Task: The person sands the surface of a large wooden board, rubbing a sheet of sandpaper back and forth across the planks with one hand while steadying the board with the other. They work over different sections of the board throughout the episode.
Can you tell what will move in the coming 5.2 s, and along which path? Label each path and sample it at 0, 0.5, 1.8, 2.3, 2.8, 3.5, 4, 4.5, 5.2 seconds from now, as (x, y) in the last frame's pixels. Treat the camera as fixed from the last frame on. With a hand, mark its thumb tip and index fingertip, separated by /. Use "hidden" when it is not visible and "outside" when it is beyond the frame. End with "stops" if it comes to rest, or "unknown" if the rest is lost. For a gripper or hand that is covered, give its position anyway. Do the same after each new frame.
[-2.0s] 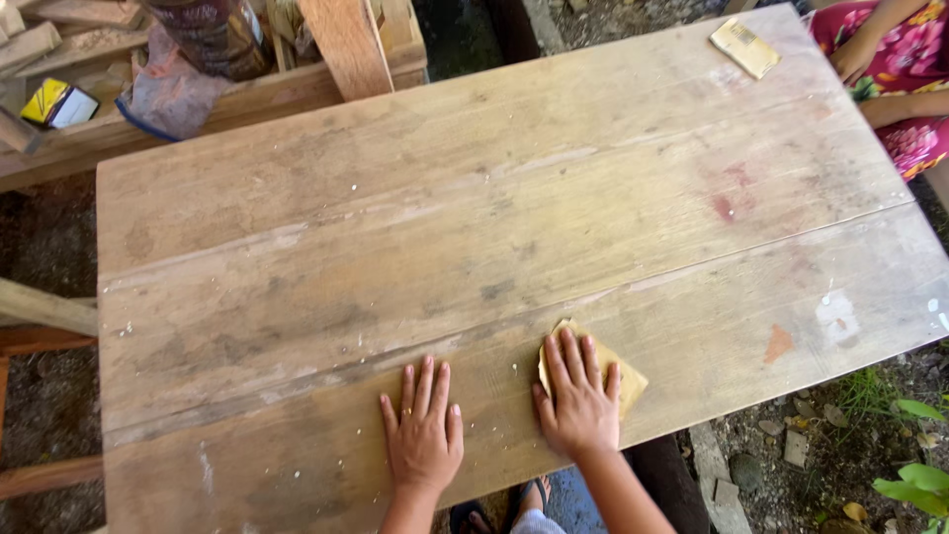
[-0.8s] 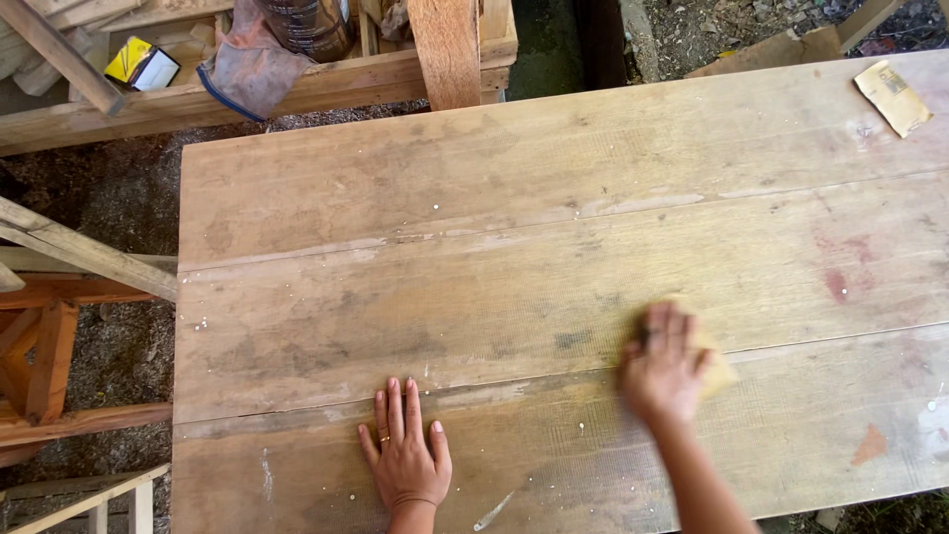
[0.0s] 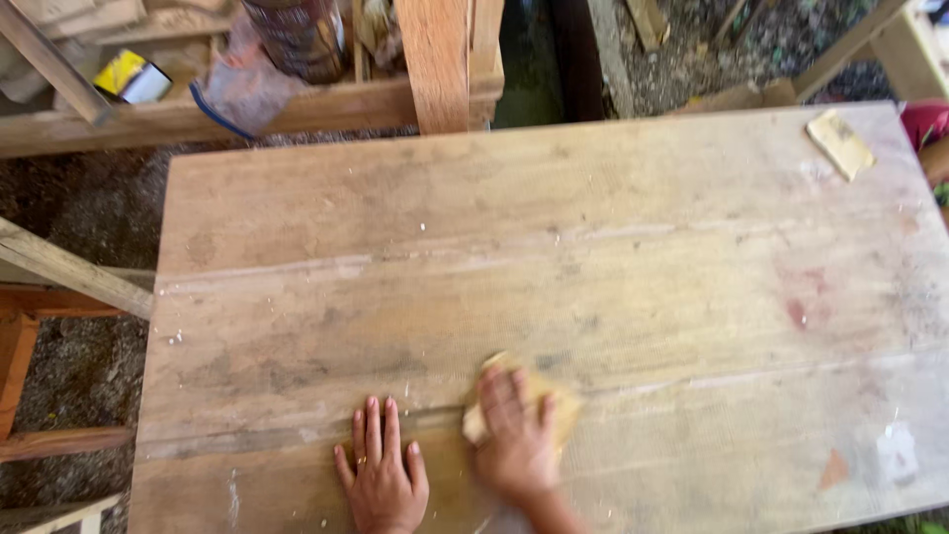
folded yellow sandpaper sheet: (519, 403) (596, 399) (578, 383) (525, 403) (486, 440) (471, 463) (752, 469) (334, 457) (419, 475)
left hand: (411, 445)/(385, 402) (412, 441)/(387, 396) (406, 443)/(381, 399) (403, 444)/(379, 401) (401, 442)/(376, 398) (400, 430)/(381, 386) (231, 509)/(197, 484) (193, 502)/(164, 509) (208, 489)/(176, 499)
right hand: (478, 443)/(488, 385) (559, 393)/(563, 349) (549, 396)/(546, 353) (502, 435)/(494, 389) (456, 469)/(444, 423) (427, 493)/(418, 444) (700, 430)/(732, 399) (275, 517)/(265, 457) (390, 519)/(365, 479)

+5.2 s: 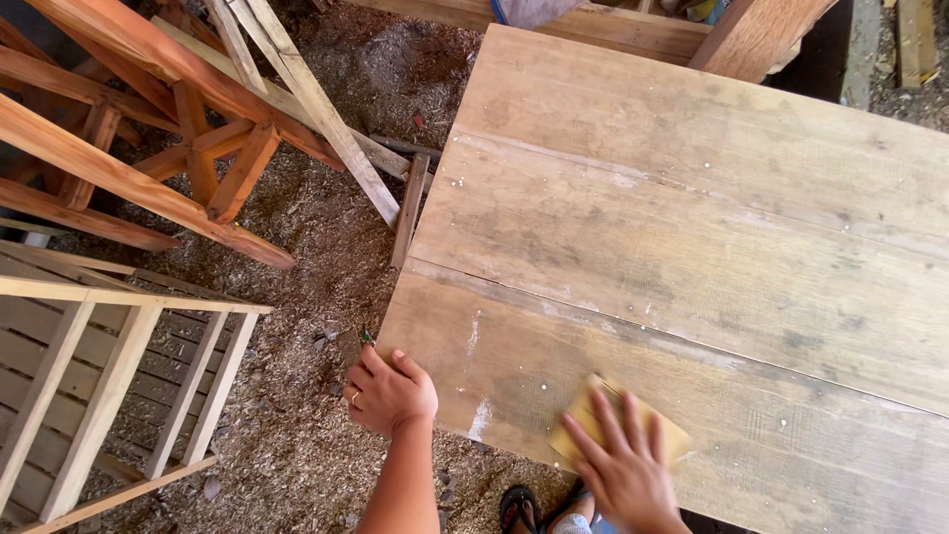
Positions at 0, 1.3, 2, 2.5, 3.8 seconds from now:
folded yellow sandpaper sheet: (617, 430) (591, 434) (376, 339) (624, 385) (720, 410)
left hand: (397, 354)/(367, 350) (399, 344)/(372, 343) (342, 367)/(326, 341) (508, 364)/(493, 322) (633, 360)/(638, 314)
right hand: (570, 457)/(561, 410) (546, 469)/(533, 422) (334, 394)/(315, 342) (580, 400)/(584, 352) (672, 416)/(693, 371)

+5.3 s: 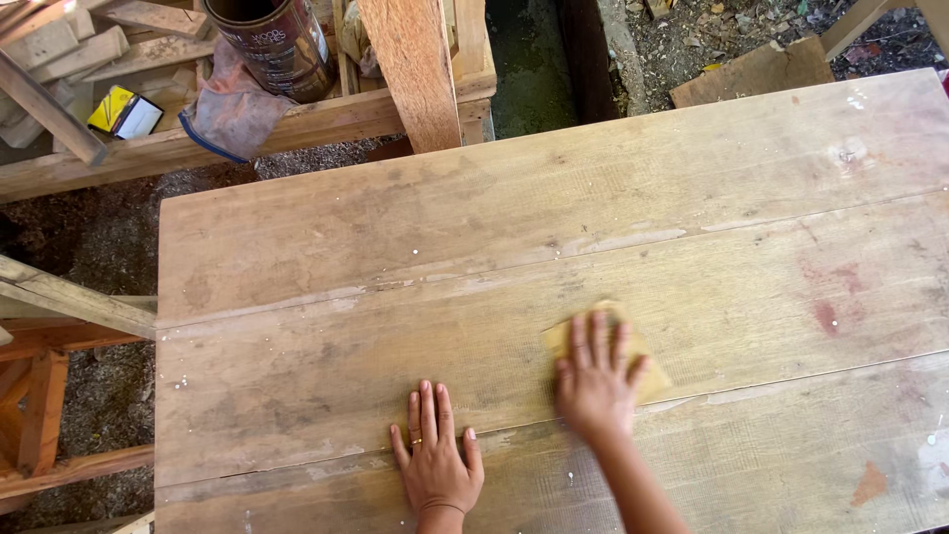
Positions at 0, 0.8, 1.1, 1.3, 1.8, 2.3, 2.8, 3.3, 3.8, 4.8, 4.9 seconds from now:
folded yellow sandpaper sheet: (605, 356) (633, 314) (437, 254) (385, 241) (648, 230) (403, 244) (640, 261) (459, 259) (594, 277) (536, 275) (530, 263)
left hand: (468, 430)/(436, 385) (400, 323)/(362, 294) (404, 335)/(366, 303) stops
right hand: (563, 356)/(579, 313) (586, 308)/(608, 272) (405, 284)/(399, 244) (354, 270)/(340, 236) (611, 210)/(644, 184) (373, 272)/(363, 235) (604, 260)/(617, 227) (426, 284)/(416, 242) (556, 279)/(565, 241) (494, 284)/(496, 241) (491, 279)/(493, 245)

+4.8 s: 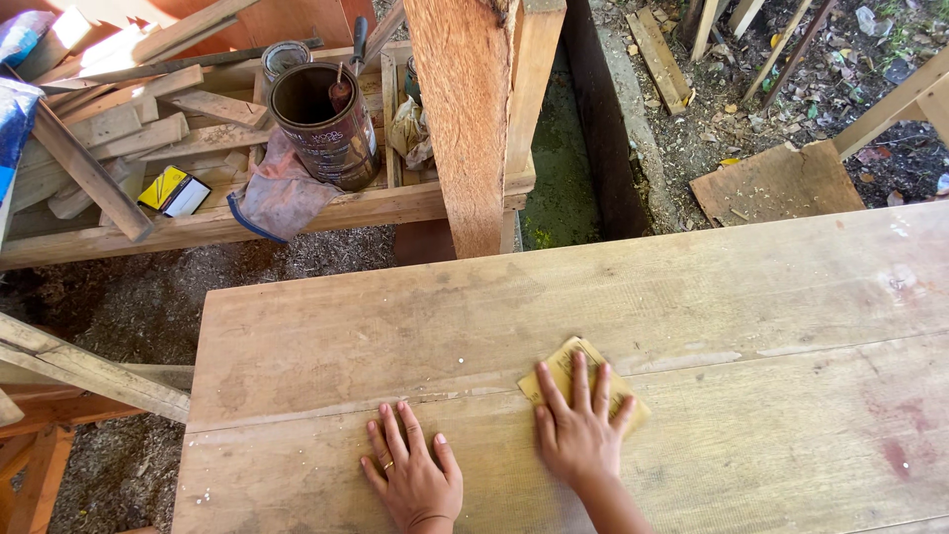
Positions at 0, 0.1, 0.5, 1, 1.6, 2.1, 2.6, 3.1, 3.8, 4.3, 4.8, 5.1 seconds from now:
folded yellow sandpaper sheet: (583, 392) (570, 370) (597, 399) (592, 346) (598, 402) (595, 388) (594, 386) (618, 419) (683, 349) (499, 321) (641, 332) (652, 289)
left hand: (437, 436)/(399, 403) (437, 436)/(398, 404) (436, 436)/(397, 402) (436, 435)/(398, 402) (438, 435)/(398, 402) (439, 431)/(397, 399) (441, 431)/(398, 398) (437, 432)/(398, 397) (477, 376)/(443, 340) (472, 387)/(440, 349) stops
right hand: (537, 397)/(541, 352) (530, 385)/(530, 347) (557, 412)/(558, 371) (553, 357)/(554, 320) (554, 414)/(557, 372) (554, 402)/(555, 362) (553, 397)/(554, 356) (588, 440)/(603, 397) (646, 353)/(655, 315) (484, 341)/(474, 299) (611, 337)/(617, 297) (620, 295)/(631, 260)

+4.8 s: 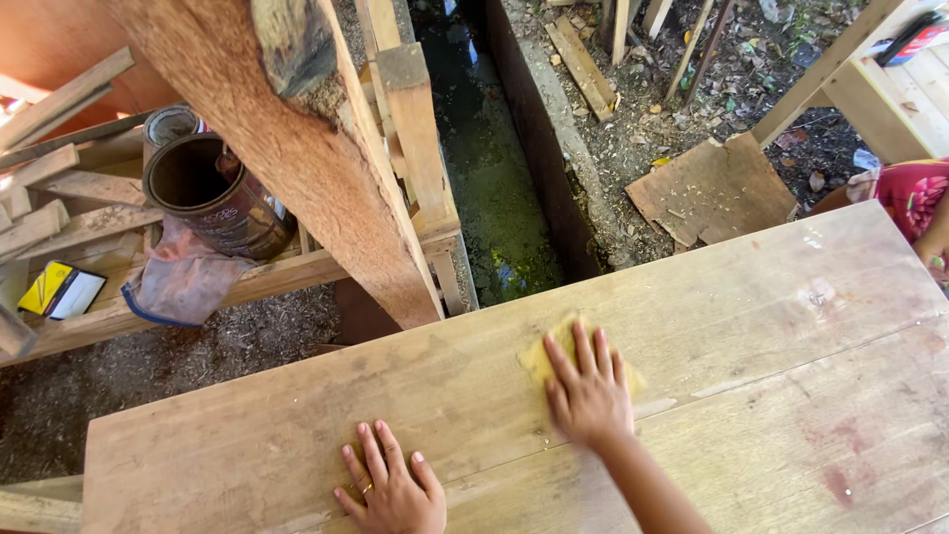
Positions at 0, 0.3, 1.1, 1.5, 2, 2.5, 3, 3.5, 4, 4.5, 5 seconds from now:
folded yellow sandpaper sheet: (580, 366) (586, 319) (548, 371) (511, 366) (544, 328) (532, 306) (496, 308) (486, 371) (547, 409) (576, 413) (590, 285)
left hand: (416, 454)/(377, 421) (415, 451)/(376, 419) (420, 453)/(380, 417) (421, 452)/(383, 418) (422, 449)/(382, 416) (421, 450)/(382, 415) (423, 449)/(384, 416) (425, 447)/(384, 415) (422, 451)/(382, 417) (416, 447)/(379, 413) (534, 414)/(509, 368)
right hand: (551, 376)/(552, 332) (556, 329)/(563, 290) (520, 393)/(522, 341) (485, 389)/(493, 339) (514, 344)/(528, 300) (504, 323)/(517, 282) (472, 324)/(470, 285) (462, 393)/(460, 344) (519, 429)/(523, 376) (545, 426)/(560, 374) (558, 288)/(573, 250)

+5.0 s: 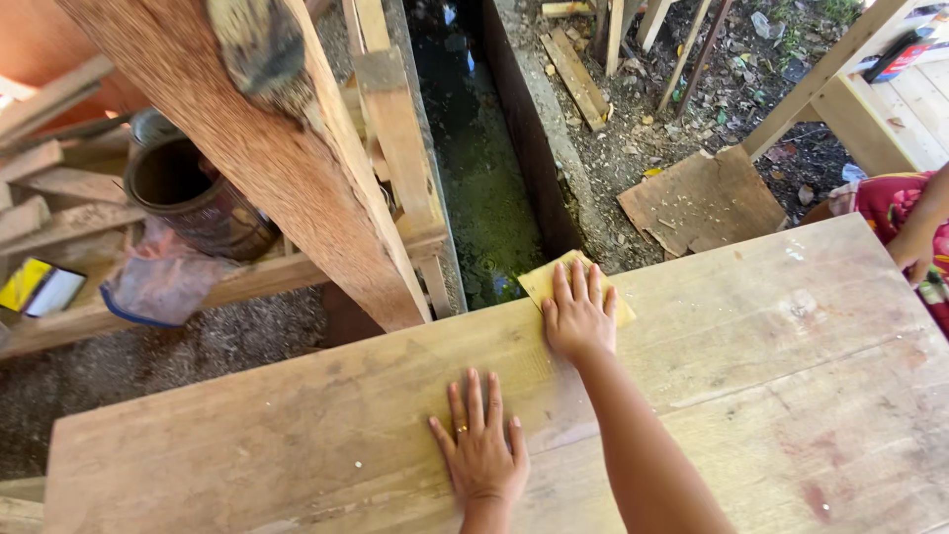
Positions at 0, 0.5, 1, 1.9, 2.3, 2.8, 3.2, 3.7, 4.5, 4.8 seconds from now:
folded yellow sandpaper sheet: (575, 294) (614, 377) (601, 366) (622, 300) (609, 310) (580, 304) (584, 321) (577, 321) (578, 355) (575, 348)
right hand: (543, 296)/(560, 259) (584, 385)/(603, 340) (578, 380)/(590, 329) (595, 309)/(612, 269) (580, 320)/(591, 281) (556, 315)/(574, 276) (553, 340)/(578, 295) (544, 339)/(569, 297) (546, 371)/(564, 325) (544, 365)/(562, 320)

